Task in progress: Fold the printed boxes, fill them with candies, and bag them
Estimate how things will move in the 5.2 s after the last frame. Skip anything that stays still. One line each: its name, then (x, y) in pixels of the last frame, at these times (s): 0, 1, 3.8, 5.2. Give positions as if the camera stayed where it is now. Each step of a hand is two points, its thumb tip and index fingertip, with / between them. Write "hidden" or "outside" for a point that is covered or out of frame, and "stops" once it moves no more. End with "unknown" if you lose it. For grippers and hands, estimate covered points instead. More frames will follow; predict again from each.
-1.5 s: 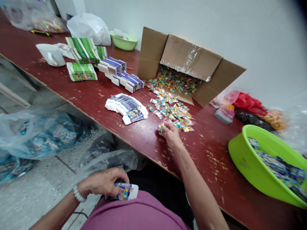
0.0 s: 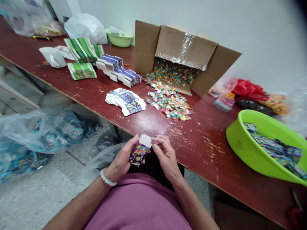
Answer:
purple printed candy box: (134, 107) (134, 107) (148, 137) (149, 150)
left hand: (142, 139)/(148, 145) (140, 135)/(150, 138) (149, 133)/(144, 135) (162, 154)/(157, 155)
right hand: (153, 146)/(151, 141) (144, 145)/(144, 145) (168, 137)/(168, 128) (156, 147)/(153, 143)

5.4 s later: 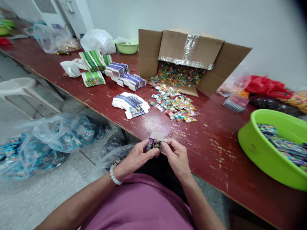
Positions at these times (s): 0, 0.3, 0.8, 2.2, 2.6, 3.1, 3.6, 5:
purple printed candy box: (154, 145) (154, 148) (152, 157) (152, 155) (141, 164) (132, 170) (133, 160) (149, 162)
small clear candy packet: hidden hidden hidden (179, 119) (176, 127) (177, 130) (178, 131) (163, 156)
left hand: (160, 152)/(159, 149) (157, 150)/(149, 132) (156, 149)/(153, 139) (154, 144)/(157, 144) (142, 161)/(144, 154) (132, 173)/(136, 168) (137, 160)/(141, 153) (156, 170)/(162, 160)
right hand: (161, 143)/(159, 146) (161, 142)/(163, 136) (159, 146)/(159, 141) (175, 122)/(174, 118) (180, 128)/(175, 125) (180, 133)/(182, 131) (180, 135)/(183, 134) (167, 154)/(166, 147)

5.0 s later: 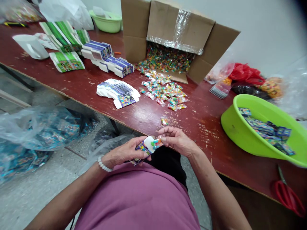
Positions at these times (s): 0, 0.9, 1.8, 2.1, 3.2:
small clear candy packet: (156, 142) (153, 140) (148, 134) (148, 134) hidden
left hand: (150, 156)/(155, 146) (152, 152)/(153, 144) (148, 139)/(149, 141) (147, 139)/(149, 140) (146, 130)/(150, 131)
right hand: (161, 140)/(160, 134) (157, 138)/(157, 133) (153, 132)/(155, 127) (153, 131)/(154, 128) (147, 135)/(145, 129)

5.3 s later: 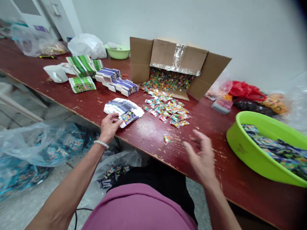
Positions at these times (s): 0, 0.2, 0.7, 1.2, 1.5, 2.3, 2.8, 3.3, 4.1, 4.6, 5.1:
purple printed candy box: (129, 117) (138, 122) (149, 159) (161, 151) (158, 157) (145, 170) (146, 162) (147, 167) (147, 166) (147, 166) (149, 170)
left hand: (124, 120)/(120, 115) (133, 127)/(129, 123) (148, 158)/(157, 158) (159, 158)/(154, 159) (153, 152)/(159, 163) (156, 180)/(152, 176) (149, 160)/(144, 148) (148, 159)/(147, 155) (147, 151)/(153, 163) (147, 152)/(152, 165) (152, 163)/(154, 163)
right hand: (186, 143)/(194, 131) (157, 139)/(163, 130) (152, 147)/(152, 135) (158, 147)/(151, 144) (158, 147)/(163, 135) (149, 167)/(153, 163) (153, 154)/(154, 148) (151, 154)/(152, 157) (151, 154)/(151, 154) (151, 153)/(152, 156) (163, 143)/(162, 141)

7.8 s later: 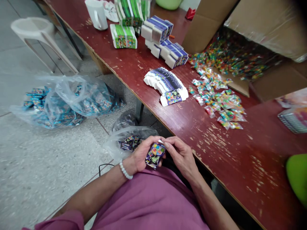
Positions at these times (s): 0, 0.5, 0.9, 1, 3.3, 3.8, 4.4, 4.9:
clear plastic bag of purple boxes: (130, 142) (130, 142) (130, 142) (130, 142) hidden (127, 135) (121, 134) (122, 126)
left hand: (160, 138)/(166, 141) (154, 130)/(165, 131) (159, 133)/(167, 135) (158, 132)/(167, 135) unknown
right hand: (165, 145)/(161, 143) (164, 143)/(164, 140) (165, 145)/(166, 138) (164, 146)/(163, 144) (160, 144)/(161, 143) unknown

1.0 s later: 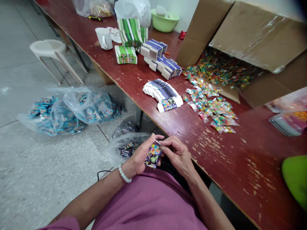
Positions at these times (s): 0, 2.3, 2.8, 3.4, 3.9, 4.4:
clear plastic bag of purple boxes: (127, 148) hidden (127, 141) (122, 140) (122, 131) (124, 134)

